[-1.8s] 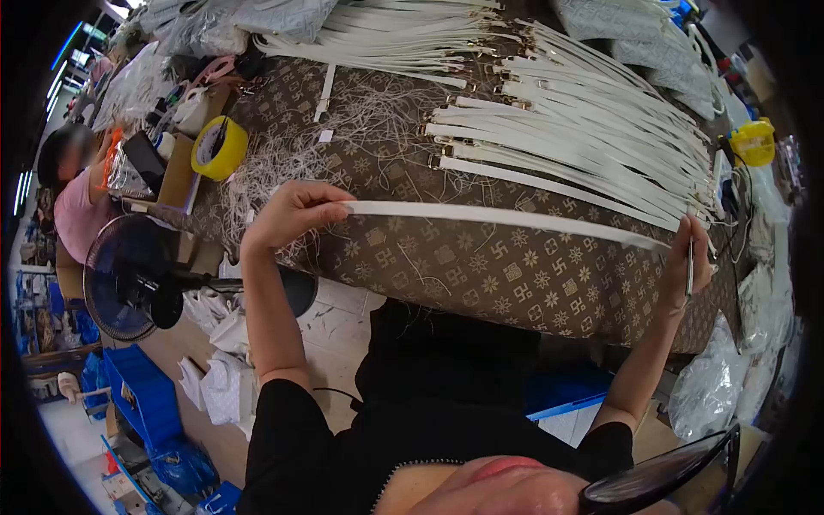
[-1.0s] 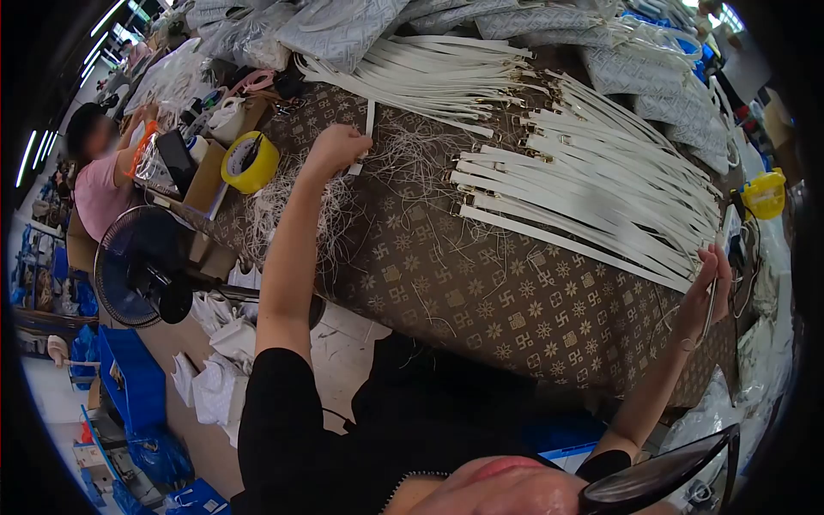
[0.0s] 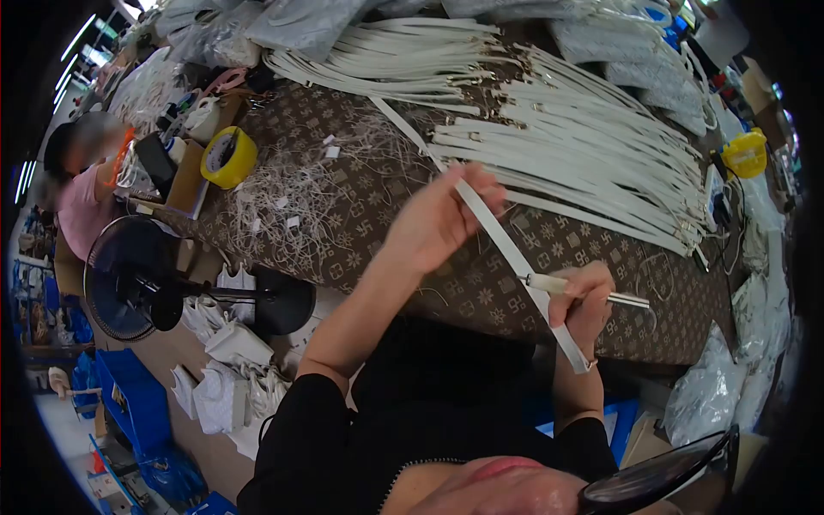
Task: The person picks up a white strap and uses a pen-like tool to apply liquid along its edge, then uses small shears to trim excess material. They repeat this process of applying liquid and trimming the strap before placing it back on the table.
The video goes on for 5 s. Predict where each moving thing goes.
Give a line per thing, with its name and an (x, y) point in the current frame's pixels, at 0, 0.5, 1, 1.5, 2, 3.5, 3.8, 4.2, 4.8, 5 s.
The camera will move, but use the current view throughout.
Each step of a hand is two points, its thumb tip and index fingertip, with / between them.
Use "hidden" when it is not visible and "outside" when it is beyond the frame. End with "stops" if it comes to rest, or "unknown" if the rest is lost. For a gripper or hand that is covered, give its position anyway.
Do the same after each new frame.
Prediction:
white strap with buckle: (479, 209) (410, 222) (429, 224) (443, 230) (441, 246) (444, 261) (446, 261) (449, 260) (458, 277) (464, 287)
corded pen-like tool with cream grip: (582, 291) (617, 292) (541, 251) (541, 258) (528, 279) (517, 298) (520, 297) (531, 289) (540, 296) (546, 290)
left hand: (451, 163)/(479, 162) (361, 211)/(365, 192) (377, 218)/(383, 203) (413, 231)/(416, 226) (411, 244)/(418, 240) (426, 268)/(424, 247) (427, 269)/(427, 245) (431, 255)/(439, 249) (456, 288)/(458, 284) (459, 307)/(461, 308)
right hand: (609, 297)/(568, 286) (636, 293)/(607, 270) (532, 237)/(518, 227) (518, 253)/(518, 233) (500, 278)/(504, 255) (496, 290)/(496, 283) (500, 289)/(499, 283) (509, 285)/(511, 272) (512, 295)/(518, 280) (517, 297)/(524, 276)

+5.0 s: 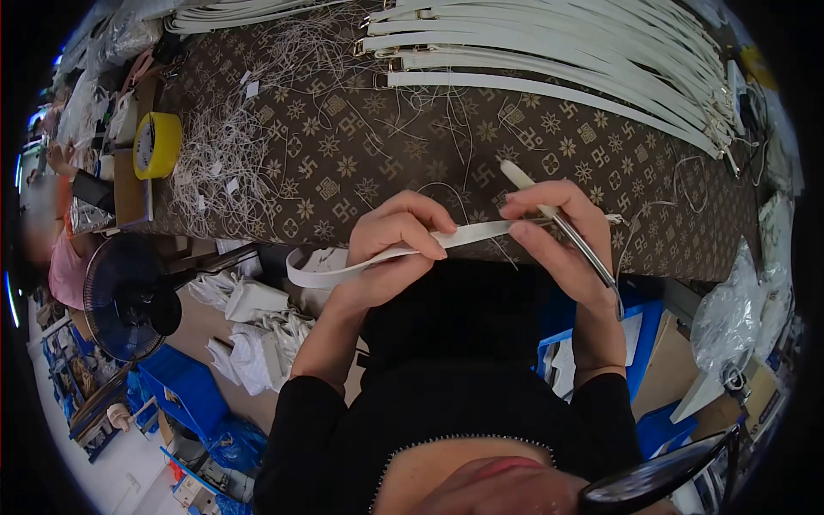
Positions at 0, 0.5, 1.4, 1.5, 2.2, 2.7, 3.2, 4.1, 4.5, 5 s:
white strap with buckle: (431, 242) (441, 243) (444, 246) (446, 249) (442, 249) (465, 243) (455, 254) (399, 177) (429, 203) (393, 197)
corded pen-like tool with cream grip: (558, 220) (538, 235) (586, 216) (568, 220) (549, 231) (548, 223) (554, 226) (453, 221) (471, 227) (478, 218)
left hand: (440, 251)/(440, 257) (451, 254)/(450, 260) (456, 258)/(455, 265) (460, 262)/(451, 272) (456, 322)/(473, 296) (461, 255)/(472, 223) (441, 253)/(469, 245) (418, 237)/(448, 210) (463, 272)/(478, 245) (460, 259)/(458, 231)
right hand: (516, 231)/(524, 202) (511, 248)/(503, 228) (542, 230)/(565, 203) (523, 234)/(541, 207) (506, 248)/(516, 230) (509, 232)/(519, 212) (510, 232)/(520, 221) (473, 357)/(463, 358) (496, 283)/(468, 270) (485, 265)/(497, 260)

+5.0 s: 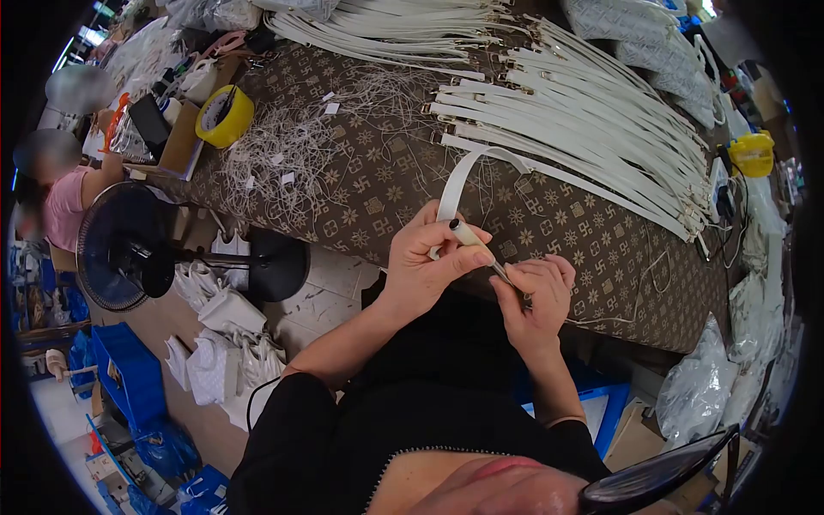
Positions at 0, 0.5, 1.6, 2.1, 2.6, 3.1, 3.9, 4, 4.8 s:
white strap with buckle: (448, 206) (286, 163) (237, 213) (365, 230) (448, 270) (467, 283) (460, 319) (462, 318) (470, 310)
corded pen-like tool with cream grip: (487, 257) (556, 207) hidden (545, 204) stops
small black thread shears: hidden (186, 119) (216, 103) (358, 223) (497, 261) (517, 247) (525, 378) (543, 349) (498, 330)
left hand: (485, 258)/(485, 240) (304, 189)/(310, 167) (245, 219)/(242, 193) (401, 254)/(413, 218) (468, 292)/(473, 264) (423, 299)/(451, 268) (464, 332)/(471, 324) (466, 332)/(472, 324) (475, 319)/(481, 312)
right hand: (494, 281)/(505, 273) (560, 224)/(567, 216) (234, 79)/(241, 78) (447, 219)/(445, 206) (471, 260)/(449, 246) (472, 257)/(474, 230) (507, 374)/(498, 375) (520, 349)/(508, 342) (495, 330)/(482, 338)

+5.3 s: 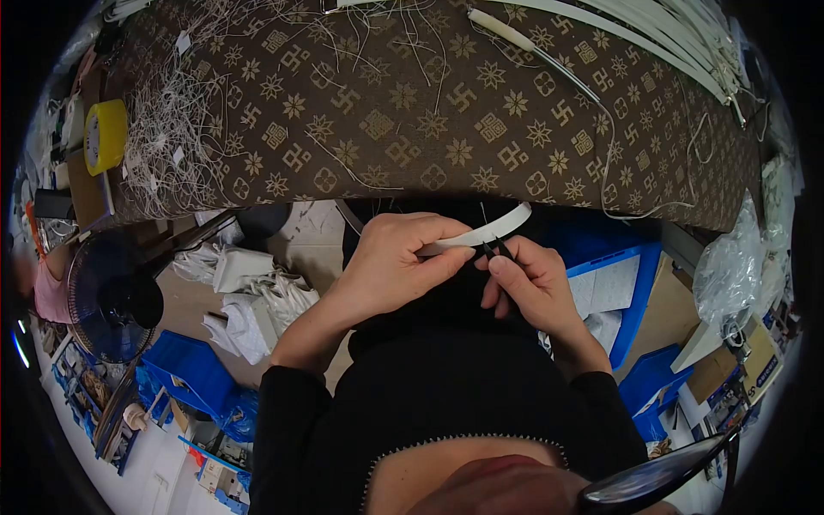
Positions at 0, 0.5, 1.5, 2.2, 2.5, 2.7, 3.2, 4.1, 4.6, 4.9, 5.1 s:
white strap with buckle: (453, 242) (453, 244) (462, 243) (463, 244) (463, 247) (470, 249) (477, 249) (483, 250) stops
small black thread shears: (500, 257) (497, 258) (507, 260) (507, 259) (509, 259) (511, 267) (504, 266) (517, 263) (520, 270) (520, 266) (533, 264)
left hand: (460, 256)/(468, 241) (458, 257)/(469, 242) (470, 253)/(477, 240) (468, 253)/(476, 239) (470, 258)/(478, 244) (478, 260)/(485, 249) (477, 257)/(495, 245) (488, 258)/(506, 237) (489, 261)/(506, 246) stops
right hand: (493, 260)/(481, 268) (491, 262)/(478, 266) (491, 264)/(493, 269) (494, 262)/(491, 265) (491, 263)/(489, 263) (490, 268)/(492, 258) (495, 262)/(498, 250) (502, 262)/(501, 258) (536, 249)/(497, 264) (533, 237)/(504, 278) (547, 241)/(518, 277)

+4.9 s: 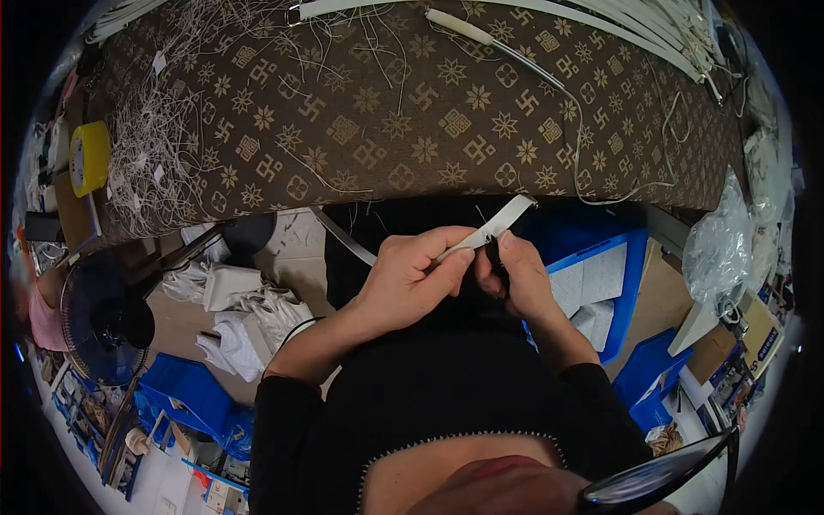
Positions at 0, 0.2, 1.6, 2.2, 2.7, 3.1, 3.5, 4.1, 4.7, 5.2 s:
white strap with buckle: (457, 246) (457, 246) (455, 239) (461, 248) (463, 246) (463, 243) (467, 241) (479, 245) stops
small black thread shears: (496, 259) (509, 255) (558, 350) (541, 287) (531, 301) (528, 318) (530, 276) (511, 269) stops
right hand: (506, 229)/(481, 272) (521, 230)/(496, 270) (502, 387)/(504, 371) (506, 246)/(506, 241) (495, 260)/(498, 260) (482, 298)/(487, 292) (518, 273)/(505, 274) (508, 256)/(496, 277) (507, 258)/(492, 273) (506, 256)/(491, 270)

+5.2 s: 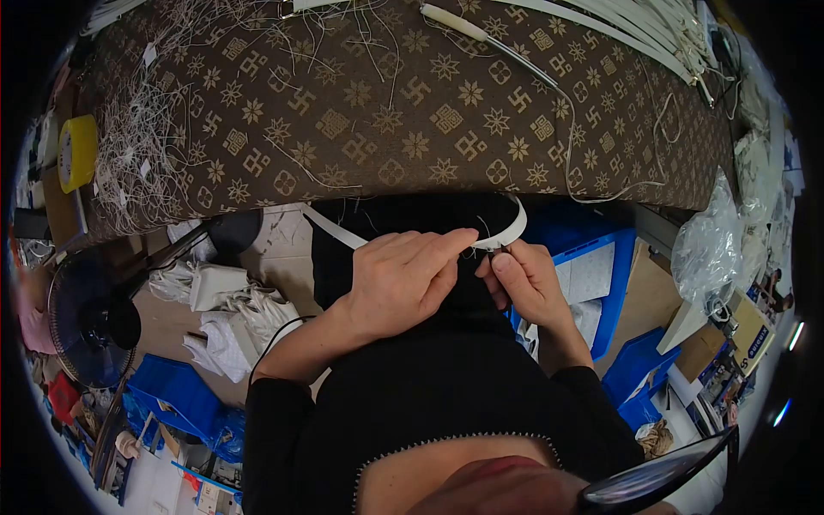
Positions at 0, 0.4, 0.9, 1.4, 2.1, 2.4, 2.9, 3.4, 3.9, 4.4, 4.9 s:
white strap with buckle: (472, 245) (468, 241) (453, 252) (461, 255) (459, 246) (451, 265) (448, 268) (455, 271) (461, 263) (468, 269) (437, 231)
small black thread shears: (498, 263) (554, 313) (530, 279) (536, 251) (530, 215) (554, 231) (544, 231) (515, 250) (519, 235) (500, 246) (506, 251)
left hand: (449, 255)/(470, 231) (445, 253)/(468, 226) (448, 257)/(457, 231) (456, 266)/(465, 242) (448, 258)/(467, 231) (439, 267)/(454, 279) (437, 268)/(457, 281) (447, 273)/(452, 289) (454, 265)/(468, 277) (458, 275)/(475, 278) (425, 234)/(444, 256)
right hand: (497, 254)/(482, 268) (531, 348)/(520, 333) (493, 252)/(499, 242) (493, 242)/(494, 229) (496, 202)/(505, 208) (522, 244)/(508, 230) (503, 239)/(502, 222) (489, 290)/(451, 253) (482, 263)/(486, 257) (489, 258)/(484, 269) (484, 249)/(480, 260)

